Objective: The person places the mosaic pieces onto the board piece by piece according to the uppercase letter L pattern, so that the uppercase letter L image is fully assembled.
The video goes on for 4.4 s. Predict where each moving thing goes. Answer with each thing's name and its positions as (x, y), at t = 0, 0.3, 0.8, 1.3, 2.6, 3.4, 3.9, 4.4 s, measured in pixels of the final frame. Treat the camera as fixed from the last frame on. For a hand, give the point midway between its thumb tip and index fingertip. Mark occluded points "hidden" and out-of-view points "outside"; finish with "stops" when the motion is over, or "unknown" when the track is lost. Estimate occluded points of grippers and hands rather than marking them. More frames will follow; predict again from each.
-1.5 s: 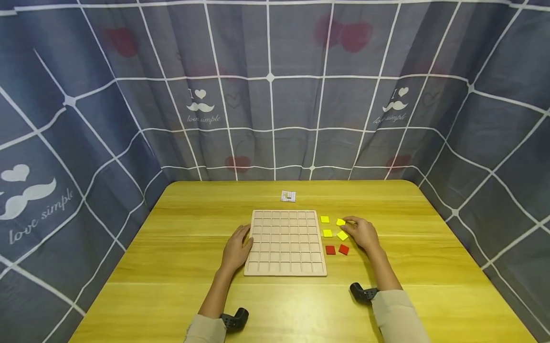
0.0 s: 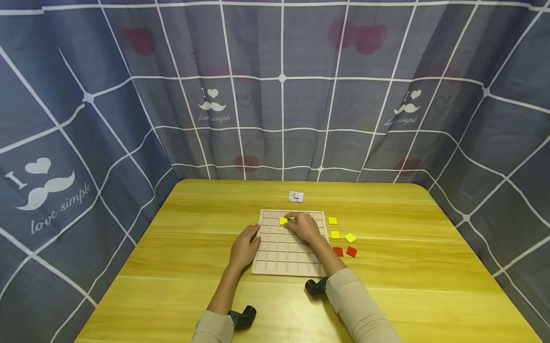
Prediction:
yellow square tile: (333, 220) (333, 220) (332, 220) (332, 221) (284, 228) stops
right hand: (281, 222) (282, 222) (316, 211) (331, 219) (282, 230) (297, 229) (332, 230) (335, 236)

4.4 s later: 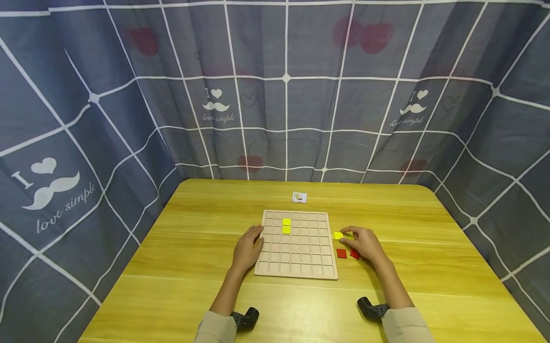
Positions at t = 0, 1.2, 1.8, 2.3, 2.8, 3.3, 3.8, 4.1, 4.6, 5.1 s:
yellow square tile: (339, 235) (286, 237) stops
yellow square tile: (354, 239) (354, 239) (354, 239) (354, 239) (355, 237) (348, 234) (300, 247) (288, 246) stops
right hand: (339, 238) (285, 240) (305, 239) (345, 237) (356, 239) (350, 238) (301, 250) (288, 249) (286, 250) (316, 249)

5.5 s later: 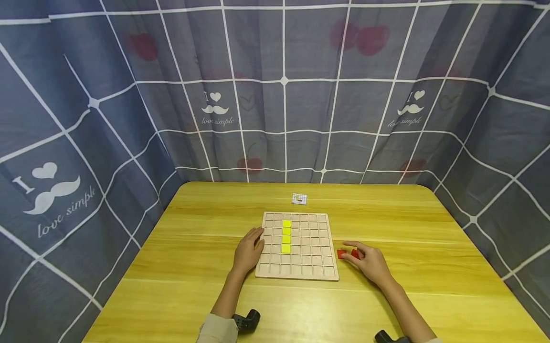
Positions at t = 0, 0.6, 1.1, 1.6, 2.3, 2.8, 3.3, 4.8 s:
red square tile: (341, 253) (342, 254) (344, 252) (336, 243) (306, 242) (297, 248) stops
right hand: (343, 252) (344, 257) (346, 255) (337, 248) (306, 247) (296, 251) (296, 252) (356, 256)

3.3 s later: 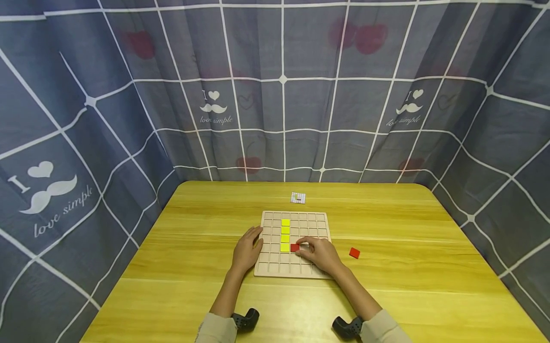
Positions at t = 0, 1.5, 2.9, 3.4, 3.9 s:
red square tile: (354, 252) (355, 251) (331, 240) (310, 243) (306, 248)
right hand: (294, 251) (355, 255) (332, 243) (311, 246) (306, 250)

